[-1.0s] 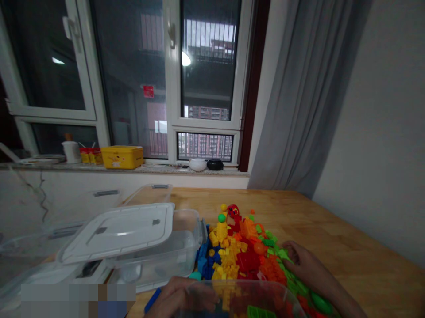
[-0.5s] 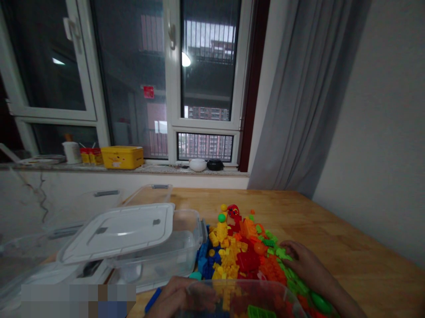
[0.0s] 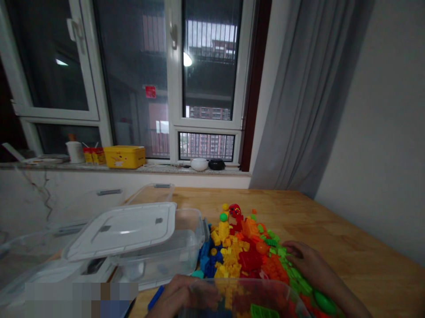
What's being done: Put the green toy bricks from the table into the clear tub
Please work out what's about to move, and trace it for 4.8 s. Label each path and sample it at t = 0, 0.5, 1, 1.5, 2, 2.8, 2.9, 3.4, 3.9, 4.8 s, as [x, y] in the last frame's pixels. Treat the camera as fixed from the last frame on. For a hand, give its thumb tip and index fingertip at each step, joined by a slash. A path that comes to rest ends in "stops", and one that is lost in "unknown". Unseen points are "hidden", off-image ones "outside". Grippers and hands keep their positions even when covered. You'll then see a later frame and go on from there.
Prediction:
small light green toy brick: [284, 253] [284, 253] [281, 252] [269, 262] [268, 271] [274, 286] [275, 287] hidden hidden hidden
right hand: [288, 255]/[282, 246] [286, 250]/[282, 245] [282, 247]/[280, 245] [269, 256]/[266, 252] [270, 264]/[265, 258] [277, 282]/[269, 270] [278, 282]/[269, 269] [280, 284]/[269, 268] [283, 248]/[279, 244] [290, 255]/[291, 256]

